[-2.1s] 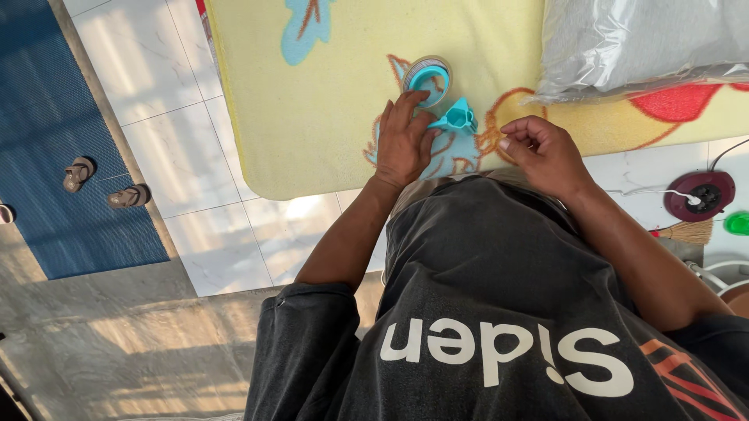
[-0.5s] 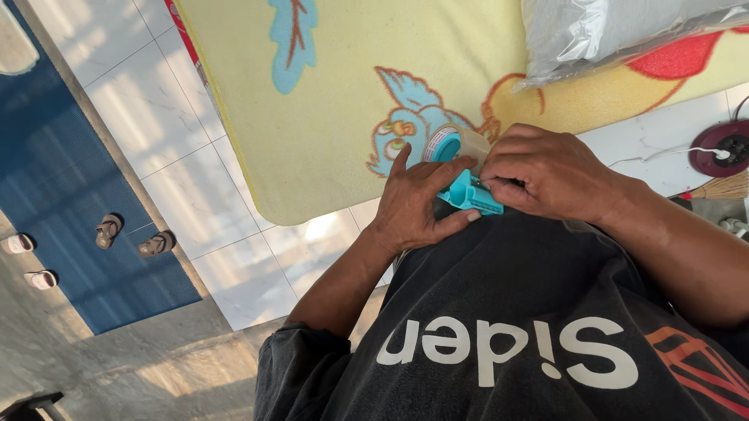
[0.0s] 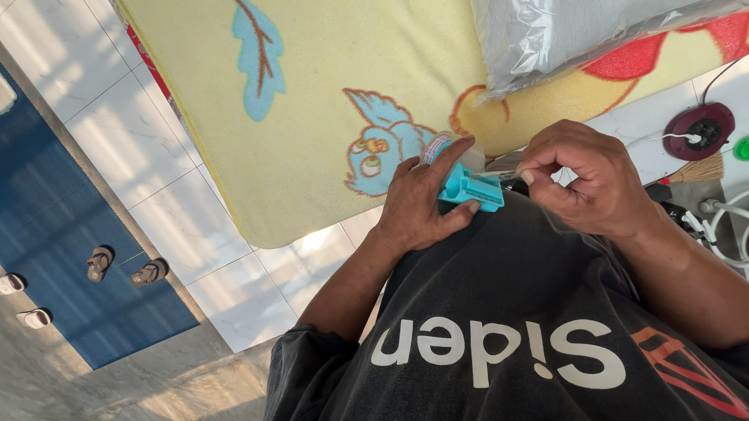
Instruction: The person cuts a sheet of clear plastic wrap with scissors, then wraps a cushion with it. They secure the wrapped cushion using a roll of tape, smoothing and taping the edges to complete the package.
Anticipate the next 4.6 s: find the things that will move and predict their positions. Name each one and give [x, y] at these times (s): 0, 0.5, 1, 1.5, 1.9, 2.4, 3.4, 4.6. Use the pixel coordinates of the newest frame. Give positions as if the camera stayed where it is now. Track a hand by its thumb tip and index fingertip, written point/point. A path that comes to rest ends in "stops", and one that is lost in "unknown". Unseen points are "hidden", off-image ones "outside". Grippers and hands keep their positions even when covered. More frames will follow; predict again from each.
teal tape dispenser with tape roll: [461, 177] [462, 165] [467, 169] [450, 167] [416, 134] [310, 154] [308, 173] [308, 173]
strip of clear tape: [506, 167] [511, 145] [521, 130] [552, 114] [454, 154] [533, 138] [668, 134] outside
left hand: [475, 209]/[466, 136] [478, 185]/[470, 155] [485, 187]/[459, 139] [468, 175]/[435, 160] [432, 131]/[411, 152] [343, 159]/[301, 139] [591, 133]/[588, 130] outside/[736, 12]
right hand: [529, 174]/[531, 168] [549, 139]/[569, 128] [563, 115]/[573, 115] [652, 100]/[663, 104] [484, 178]/[489, 174] [644, 129]/[638, 144] outside outside

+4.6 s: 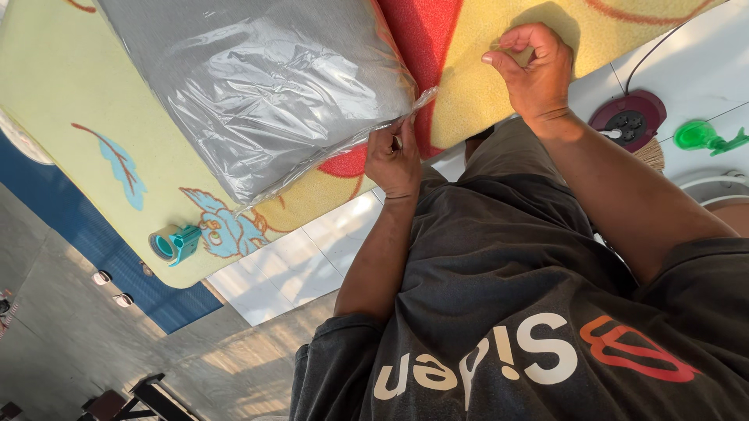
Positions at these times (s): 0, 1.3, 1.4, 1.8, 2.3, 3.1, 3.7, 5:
gray cushion in clear plastic wrap: [269, 82] [249, 9] [245, 6] outside outside [223, 93] [219, 169] [1, 308]
strip of clear tape: [454, 72] [440, 49] [430, 48] [393, 30] hidden hidden hidden hidden
left hand: [408, 119]/[401, 127] [421, 91]/[423, 34] [417, 96]/[419, 33] [431, 111]/[422, 63] [420, 79]/[384, 65] [252, 159]/[240, 148] [268, 206]/[245, 187] [172, 271]/[154, 264]
right hand: [483, 57]/[504, 44] [454, 21]/[474, 11] [443, 13]/[460, 5] [396, 15]/outside outside unknown

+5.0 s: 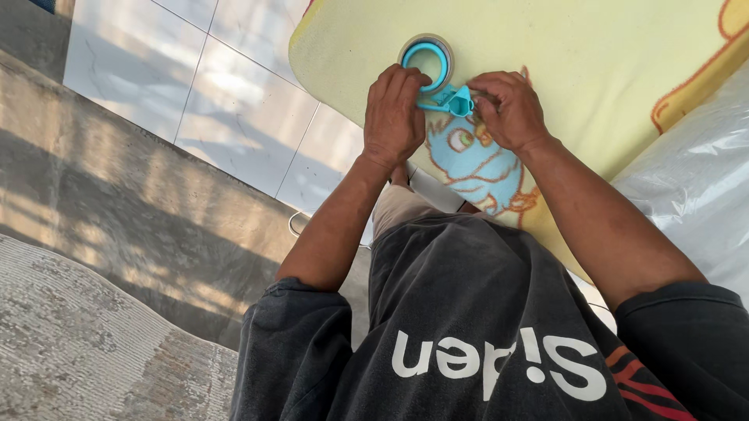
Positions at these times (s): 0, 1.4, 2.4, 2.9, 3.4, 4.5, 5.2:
teal tape dispenser with tape roll: [435, 78] [469, 154] [398, 42] stops
gray cushion in clear plastic wrap: [696, 193] [696, 193] [696, 193] [696, 193] [696, 193] [696, 193] outside
strip of clear tape: hidden [573, 147] [596, 207] [542, 235] [570, 203] [615, 169] [620, 183]
left hand: [419, 112]/[432, 85] [457, 183]/[468, 118] [521, 165]/[526, 117] [532, 220]/[535, 217] [565, 187]/[575, 186] [610, 161]/[640, 150] [598, 212]/[606, 188]
right hand: [482, 102]/[475, 85] [626, 160]/[638, 160] [647, 228]/[645, 231] [556, 250]/[572, 246] [575, 220]/[576, 220] [601, 180]/[621, 177] [633, 162]/[648, 165]

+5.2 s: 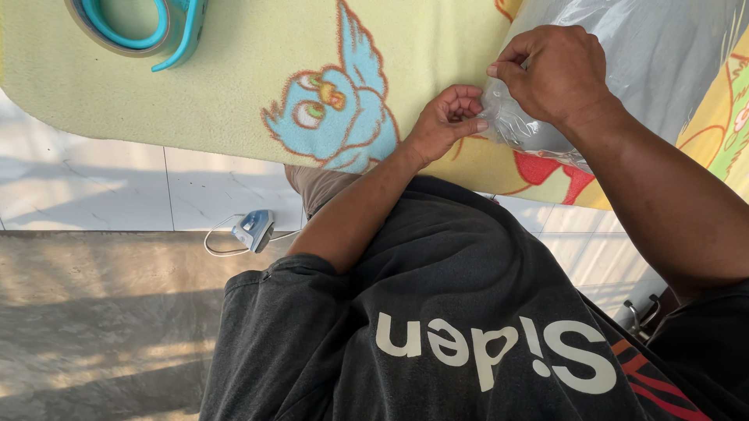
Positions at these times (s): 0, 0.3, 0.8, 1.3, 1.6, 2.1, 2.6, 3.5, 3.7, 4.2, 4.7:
gray cushion in clear plastic wrap: [638, 64] [633, 65] [635, 49] [652, 40] [649, 46] [602, 95] [624, 105] [623, 81] [634, 42] [695, 20] [517, 29]
strip of clear tape: [489, 94] [486, 103] [504, 88] [519, 61] hidden hidden hidden hidden hidden hidden hidden
left hand: [482, 127]/[481, 99] [497, 147]/[477, 105] [498, 126]/[483, 109] [510, 124]/[511, 80] [537, 104]/[527, 52] outside [522, 131]/[546, 37] [550, 20]/outside outside outside [488, 195]/[468, 193]
right hand: [491, 71]/[506, 69] [490, 72]/[503, 69] [512, 60]/[527, 53] [528, 36]/[545, 32] [547, 13]/outside [706, 97]/[703, 103] [548, 163]/[645, 135] [697, 105]/[669, 96] [660, 103]/[649, 90] [577, 198]/[552, 154] [675, 19]/[660, 14]

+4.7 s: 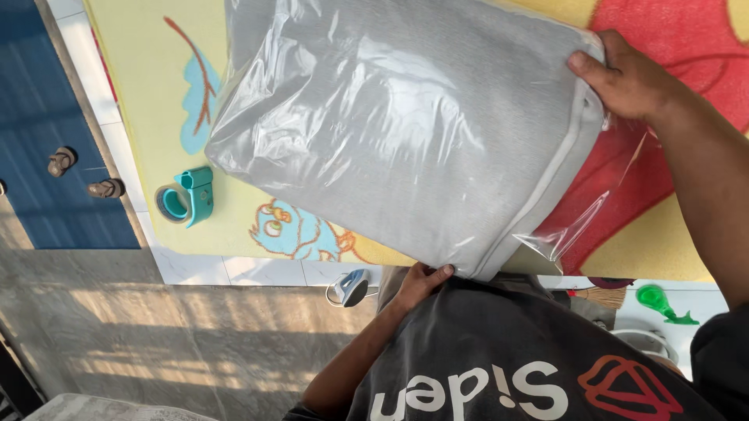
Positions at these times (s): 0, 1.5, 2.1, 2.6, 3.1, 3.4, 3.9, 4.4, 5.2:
gray cushion in clear plastic wrap: [410, 123] [357, 117] [398, 178] [393, 208] [395, 204] [387, 218] [394, 212] [397, 211] [387, 229]
left hand: [451, 265]/[447, 261] [274, 57]/[236, 38] [338, 256]/[324, 238] [302, 277]/[294, 259] [309, 260]/[312, 251] [300, 275]/[296, 271] [309, 274]/[315, 272] [313, 272]/[321, 271] [311, 277]/[308, 274]
right hand: [572, 59]/[593, 42] [394, 177]/[404, 119] [484, 211]/[502, 178] [509, 260]/[512, 254] [506, 242]/[510, 242] [524, 259]/[523, 262] [521, 256]/[520, 254] [523, 244]/[526, 248] [513, 255]/[516, 254]

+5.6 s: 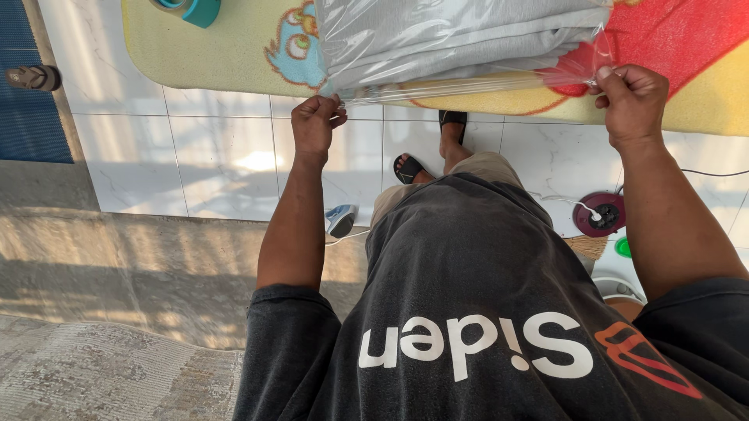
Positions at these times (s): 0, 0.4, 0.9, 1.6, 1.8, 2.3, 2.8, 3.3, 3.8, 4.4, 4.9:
gray cushion in clear plastic wrap: [459, 40] [458, 19] [465, 18] [460, 23] [460, 25] [455, 16] [459, 27] [453, 43] [461, 19] [460, 7] outside
left hand: [333, 97]/[339, 107] [336, 103]/[335, 102] [335, 106]/[340, 100] [341, 92]/[336, 95] [335, 89]/[337, 97] [331, 97]/[335, 91] [343, 103]/[339, 99] [336, 118]/[330, 115] [337, 121]/[335, 119] [336, 115]/[333, 128] [338, 108]/[342, 105]
right hand: [601, 73]/[599, 85] [592, 73]/[611, 70] [593, 85]/[589, 74] [590, 67]/[593, 72] [586, 66]/[583, 75] [576, 73]/[573, 66] [563, 80]/[576, 66] [585, 92]/[587, 84] [526, 101]/[531, 102] [514, 108]/[521, 103] [534, 89]/[528, 89]

